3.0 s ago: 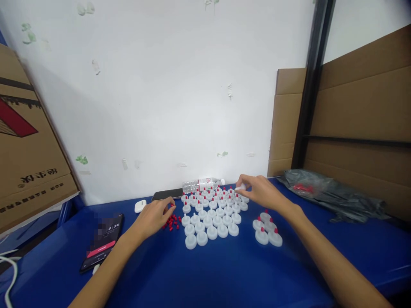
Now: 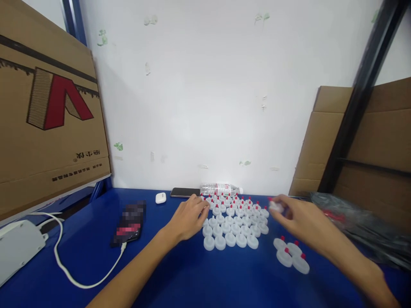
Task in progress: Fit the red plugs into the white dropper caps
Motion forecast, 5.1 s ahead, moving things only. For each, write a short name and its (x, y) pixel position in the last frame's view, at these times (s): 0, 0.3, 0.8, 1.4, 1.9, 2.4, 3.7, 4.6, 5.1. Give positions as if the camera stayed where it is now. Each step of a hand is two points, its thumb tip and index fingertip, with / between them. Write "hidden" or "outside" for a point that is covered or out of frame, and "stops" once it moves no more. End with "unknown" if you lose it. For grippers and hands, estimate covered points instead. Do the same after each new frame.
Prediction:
white dropper cap: (276, 206) (225, 212) (230, 214) (270, 207) (281, 224) (276, 227) stops
white dropper cap: (280, 244) (280, 244) (280, 244) (280, 244) (280, 244) (280, 244) (239, 209) (260, 189) (275, 233)
left hand: (209, 208)/(209, 211) (220, 219)/(219, 213) (220, 207)/(210, 221) (190, 192)/(184, 201) (193, 196)/(187, 205) (195, 199)/(195, 201) (213, 208)/(208, 209) (207, 198)/(200, 211) (209, 204)/(202, 215)
right hand: (273, 209)/(273, 207) (225, 220)/(222, 210) (231, 217)/(225, 207) (268, 213)/(263, 203) (283, 233)/(275, 223) (284, 229)/(279, 220) (239, 210)/(235, 209) (261, 194)/(266, 197) (270, 234)/(266, 231)

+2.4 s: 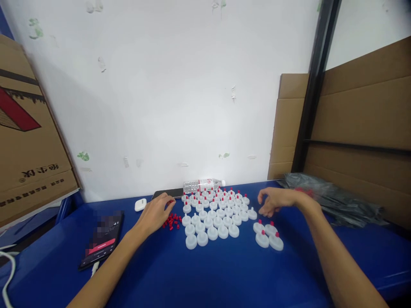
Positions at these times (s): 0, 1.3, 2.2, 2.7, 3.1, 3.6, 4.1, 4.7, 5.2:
white dropper cap: (259, 228) (216, 204) (233, 181) (251, 220) (244, 229) stops
white dropper cap: (262, 240) (262, 240) (262, 240) (262, 240) (262, 240) (259, 244) (212, 205) (209, 194) (257, 221)
left hand: (174, 202)/(176, 203) (190, 208)/(187, 209) (180, 199)/(175, 214) (186, 205)/(181, 217) (182, 205)/(178, 215) (178, 212)/(176, 218) (187, 205)/(185, 212) (190, 198)/(185, 214) (177, 201)/(171, 210)
right hand: (260, 214)/(257, 206) (215, 206)/(211, 205) (234, 186)/(239, 188) (245, 223)/(244, 220) (257, 220)/(249, 214) (259, 243)/(259, 241) (208, 208)/(208, 208) (214, 202)/(212, 201) (255, 217)/(255, 218)

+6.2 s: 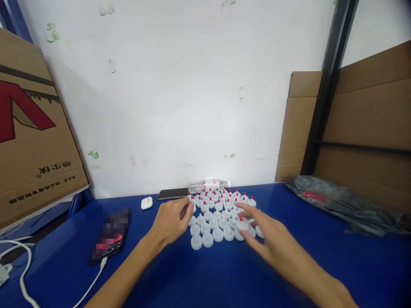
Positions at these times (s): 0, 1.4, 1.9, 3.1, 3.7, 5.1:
white dropper cap: (281, 235) (281, 235) (281, 235) (262, 205) (273, 222) (273, 222)
white dropper cap: (243, 224) (271, 219) (264, 222) stops
white dropper cap: hidden hidden hidden hidden (251, 203) (207, 209)
left hand: (192, 205)/(188, 216) (180, 203)/(177, 208) (182, 207)/(181, 212) (190, 207)/(185, 225) (186, 207)/(186, 211) (202, 204)/(198, 217)
right hand: (245, 232)/(236, 209) (265, 213)/(267, 215) (263, 217)/(262, 215) (258, 208)/(254, 202) (258, 197)/(256, 200) (203, 215)/(205, 212)

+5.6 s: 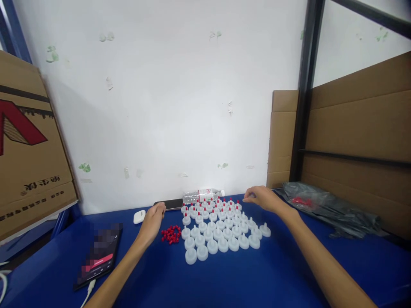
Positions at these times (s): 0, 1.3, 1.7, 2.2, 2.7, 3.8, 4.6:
white dropper cap: (249, 197) (248, 214) (248, 214) (248, 214) (248, 214) hidden hidden
white dropper cap: (238, 207) hidden (212, 209) (202, 229) (252, 188) hidden hidden
left hand: (165, 202)/(163, 214) (179, 220)/(177, 225) (188, 218)/(187, 219) (197, 232)/(197, 236) (177, 214)/(175, 225) (178, 221)/(177, 226) (185, 217)/(188, 220)
right hand: (246, 199)/(247, 201) (238, 194)/(235, 196) (213, 211)/(207, 207) (201, 236)/(198, 234) (245, 190)/(247, 189) (236, 205)/(237, 212) (229, 199)/(227, 196)

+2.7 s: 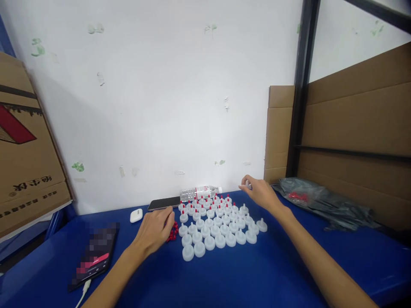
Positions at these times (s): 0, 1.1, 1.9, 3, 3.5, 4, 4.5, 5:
white dropper cap: (247, 184) hidden hidden (240, 203) (240, 203) (240, 203) hidden hidden
white dropper cap: hidden hidden (224, 193) (195, 220) (239, 183) (255, 208) (255, 210) (254, 213)
left hand: (172, 212)/(170, 223) (173, 219)/(173, 225) (180, 215)/(183, 218) (190, 211)/(184, 227) (164, 201)/(156, 215) (174, 219)/(174, 224) (174, 221)/(176, 223) (177, 217)/(179, 218)
right hand: (241, 187)/(243, 186) (231, 201)/(233, 208) (224, 196)/(222, 193) (193, 228)/(196, 227) (236, 185)/(232, 184) (243, 195)/(254, 206) (235, 193)/(242, 204) (224, 201)/(226, 206)

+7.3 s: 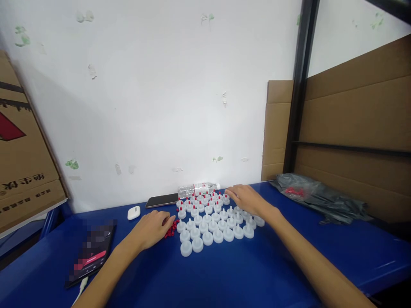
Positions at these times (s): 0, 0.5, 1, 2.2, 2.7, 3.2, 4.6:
white dropper cap: hidden (224, 193) (196, 222) hidden hidden hidden hidden
white dropper cap: hidden hidden (227, 196) (227, 196) (224, 190) (199, 220) (259, 202)
left hand: (175, 216)/(166, 230) (175, 209)/(170, 219) (192, 217)/(189, 228) (173, 216)/(174, 218) (173, 211)/(172, 219) (190, 219)/(188, 227) (170, 214)/(169, 223)
right hand: (229, 191)/(230, 196) (219, 194)/(218, 193) (195, 226)/(198, 225) (228, 190)/(229, 197) (221, 190)/(221, 192) (196, 226)/(192, 220) (253, 193)/(257, 202)

